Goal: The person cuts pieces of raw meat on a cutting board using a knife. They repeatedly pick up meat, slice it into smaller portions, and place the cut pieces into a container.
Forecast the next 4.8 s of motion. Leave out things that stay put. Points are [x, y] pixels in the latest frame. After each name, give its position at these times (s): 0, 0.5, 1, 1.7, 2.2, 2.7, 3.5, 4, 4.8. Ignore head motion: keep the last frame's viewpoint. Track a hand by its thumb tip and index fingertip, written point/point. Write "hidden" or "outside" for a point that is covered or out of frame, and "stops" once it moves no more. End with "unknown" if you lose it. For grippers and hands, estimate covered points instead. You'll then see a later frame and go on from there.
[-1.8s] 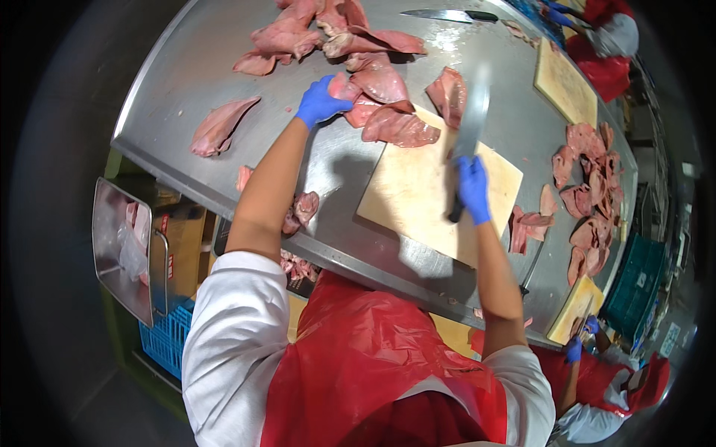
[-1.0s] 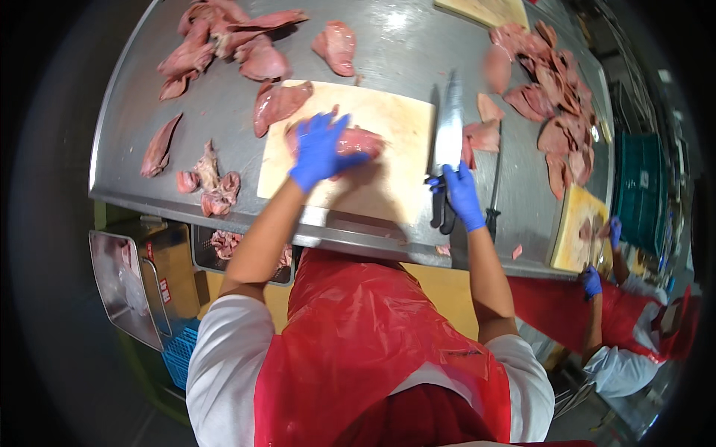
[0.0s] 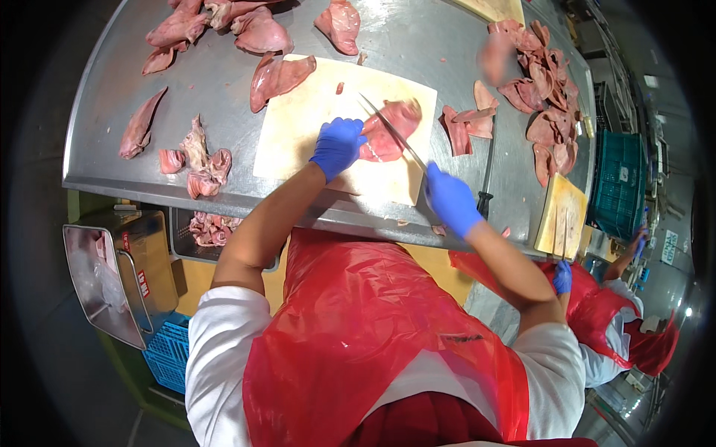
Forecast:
large black-handled knife: [412, 154] [425, 194] [452, 169] [384, 167] [385, 161] [370, 119] [426, 148] [425, 156] [399, 115]
broad rounded piece of raw meat: [386, 132] [352, 67] [366, 50] [366, 50] [366, 50] [366, 50] [366, 50] [392, 51] [373, 132]
gristly meat trimming: hidden [414, 113] [395, 129] [375, 128] [350, 95] [333, 141] [238, 139] stops
left hand: [364, 140]/[358, 133] [342, 67]/[326, 64] [391, 130]/[389, 110] [368, 128]/[361, 122] [337, 88]/[335, 90] [302, 133]/[304, 129] [365, 128]/[361, 95] [387, 74]/[387, 44] [347, 124]/[337, 109]
right hand: [427, 182]/[431, 173] [438, 223]/[443, 221] [445, 187]/[441, 194] [394, 207]/[401, 197] [389, 183]/[394, 179] [360, 133]/[361, 134] [414, 160]/[409, 158] [413, 171]/[408, 169] [395, 139]/[399, 138]

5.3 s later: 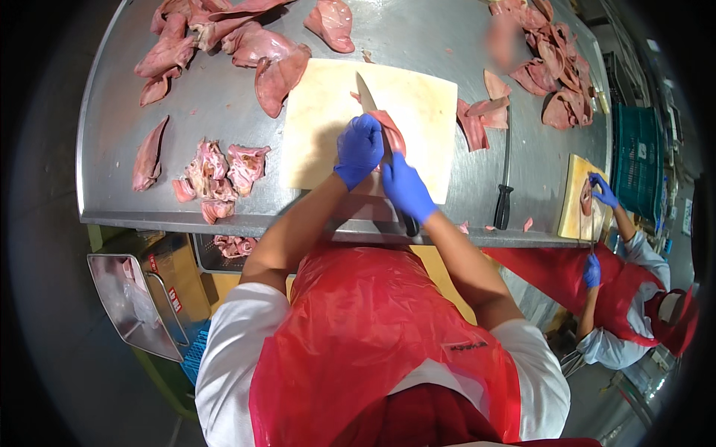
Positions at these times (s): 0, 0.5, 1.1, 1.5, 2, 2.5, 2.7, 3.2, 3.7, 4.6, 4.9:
large black-handled knife: [383, 143] [403, 198] [439, 119] [375, 99] [401, 196] [425, 120] [427, 115] [376, 153] [420, 108] [474, 103] [430, 108]
broad rounded piece of raw meat: [386, 132] [415, 129] [420, 132] [441, 127] [441, 127] hidden hidden hidden hidden hidden hidden
flat dark pink piece of raw meat: [280, 78] [280, 78] [308, 73] [358, 109] [429, 111] [396, 126] [396, 126] hidden hidden hidden hidden
light pink piece of raw meat: [331, 23] [331, 23] [331, 23] [331, 23] [331, 23] [330, 28] [349, 115] [388, 115] [505, 122] stops
thick piece of raw meat: [258, 45] [258, 45] [258, 45] [258, 45] [258, 45] [258, 45] [258, 45] [258, 45] [230, 52] [379, 85] [388, 124]
left hand: [375, 128]/[374, 128] [413, 92]/[416, 87] [299, 58]/[288, 55] [345, 89]/[336, 85] [452, 72]/[442, 63] [318, 20]/[307, 14] [330, 101]/[324, 93] [368, 97]/[362, 94] [289, 52]/[263, 29] [346, 75]/[343, 76] [371, 144]/[374, 112]
right hand: [386, 167]/[393, 161] [413, 222]/[416, 220] [438, 138]/[441, 143] [379, 113]/[383, 116] [408, 216]/[409, 211] [423, 134]/[426, 143] [423, 133]/[424, 140] [380, 170]/[384, 168] [415, 120]/[418, 129] [471, 105]/[473, 107] [431, 131]/[435, 134]

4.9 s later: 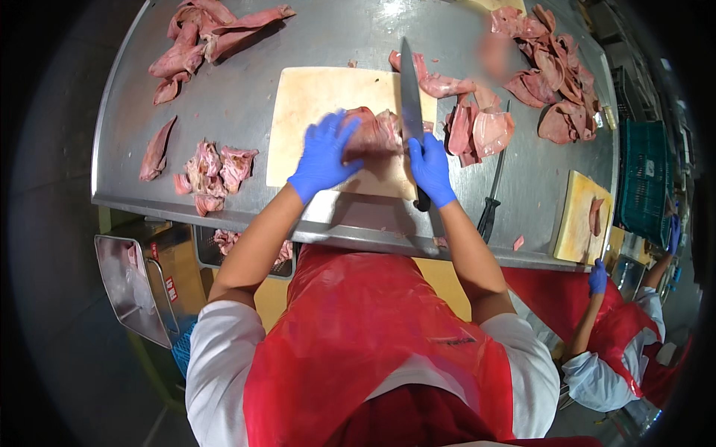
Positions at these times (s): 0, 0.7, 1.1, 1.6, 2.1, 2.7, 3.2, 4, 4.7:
large black-handled knife: [413, 117] [380, 171] [378, 155] [439, 177] [380, 158] [385, 198] [284, 130] [405, 135] [372, 117]
thick piece of raw meat: [367, 132] [370, 136] [354, 131] [316, 38] stops
long piece of raw meat: [248, 29] [248, 29] [248, 29] [248, 29] [248, 29] [248, 29] [248, 29] [269, 52] [347, 103]
gristly meat trimming: hidden hidden [390, 136] [383, 140] [369, 133] [340, 104] [266, 149] [257, 152] [251, 154]
left hand: [352, 151]/[354, 121] [357, 151]/[355, 144] [346, 123]/[345, 128] [374, 145]/[387, 134] [355, 133]/[350, 132] [339, 87]/[341, 85] [257, 135]/[253, 124] [252, 53]/[237, 23] [348, 117]/[341, 98]
right hand: [412, 140]/[418, 143] [383, 205]/[389, 200] [380, 187]/[387, 182] [424, 198]/[423, 204] [387, 186]/[396, 186] [396, 226]/[399, 217] [277, 139]/[277, 141] [395, 149]/[394, 151] [365, 130]/[358, 130]

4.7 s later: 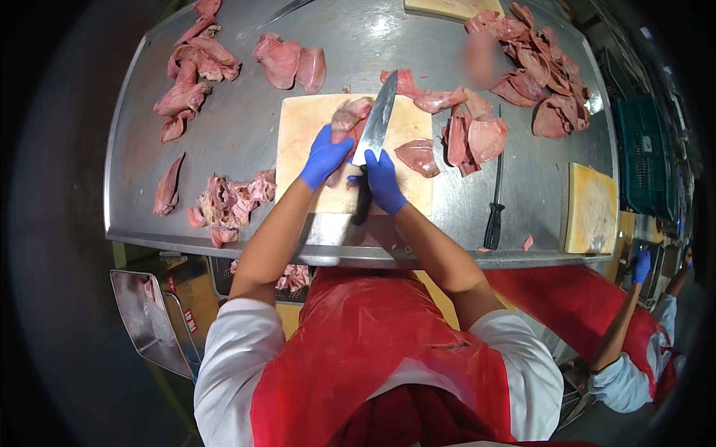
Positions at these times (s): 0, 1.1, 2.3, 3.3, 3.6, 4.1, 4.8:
large black-handled knife: [373, 140] [383, 156] [369, 136] [437, 186] [377, 134] [384, 129] [362, 170]
long piece of raw meat: [347, 129] [343, 147] [261, 103] [261, 103] [261, 103] [305, 100] [353, 141]
small reddish meat trimming: hidden hidden [340, 132] [326, 122] [294, 133] [248, 151] [248, 151]
left hand: [350, 142]/[341, 124] [326, 151]/[329, 145] [336, 134]/[324, 124] [362, 130]/[362, 122] [261, 155]/[253, 143] [311, 99]/[302, 84] [338, 142]/[333, 139]
right hand: [367, 153]/[361, 153] [397, 172]/[402, 166] [380, 158]/[384, 151] [431, 213]/[433, 216] [375, 149]/[378, 152] [376, 143]/[380, 149] [372, 195]/[378, 189]

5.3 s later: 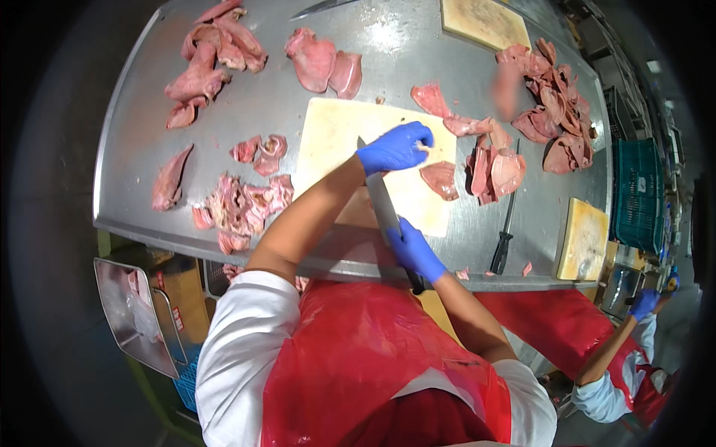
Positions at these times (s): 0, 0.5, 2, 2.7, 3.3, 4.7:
large black-handled knife: [384, 210] [446, 153] [404, 145] [367, 142] [389, 202] [381, 164]
thick piece of raw meat: [346, 74] [345, 86] [426, 140] stops
long piece of raw meat: [408, 151] [416, 157] [469, 139] stops
plump pink piece of raw meat: [311, 60] [311, 60] [308, 67] [355, 164] [351, 162] [360, 62]
left hand: [427, 153]/[431, 142] [360, 67]/[356, 55] [301, 50]/[296, 39] [343, 164]/[332, 145] [347, 146]/[338, 140] [363, 157]/[352, 157]
right hand: [389, 229]/[390, 225] [441, 163]/[445, 170] [405, 158]/[410, 161] [384, 174]/[385, 168] [399, 220]/[402, 211] [391, 187]/[393, 181]

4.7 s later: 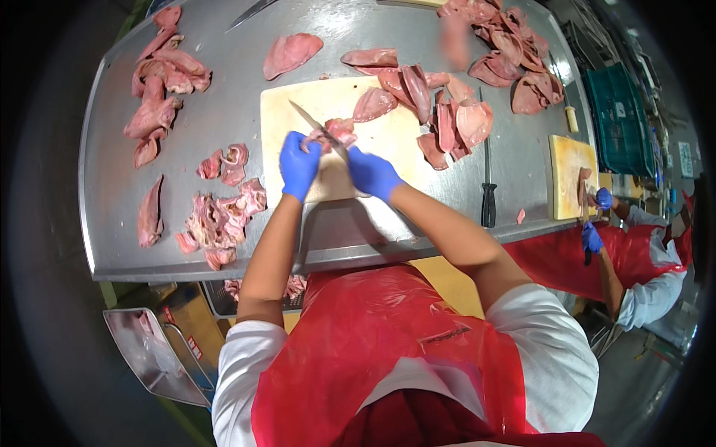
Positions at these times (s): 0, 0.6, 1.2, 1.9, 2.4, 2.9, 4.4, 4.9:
large black-handled knife: [336, 143] [332, 143] [446, 153] [484, 170] [484, 153] [471, 158] [328, 133] [438, 197]
long piece of raw meat: [416, 91] [416, 91] [417, 89] [460, 106] hidden hidden hidden hidden
plump pink piece of raw meat: [291, 54] [291, 54] [291, 54] [291, 54] [291, 54] [268, 42] [325, 126] [362, 132]
small reddish meat trimming: [333, 135] [288, 150] stops
left hand: [316, 142]/[306, 145] [268, 97]/[263, 79] [407, 94]/[398, 67] [436, 113]/[437, 90] [457, 107]/[451, 81] [265, 50]/[257, 42] [337, 140]/[338, 139] [348, 123]/[329, 113]
right hand: [353, 163]/[353, 157] [329, 152]/[329, 152] [440, 167]/[435, 170] [474, 190]/[468, 185] [474, 174]/[472, 169] [464, 180]/[461, 180] [332, 152]/[336, 147] [442, 220]/[443, 223]

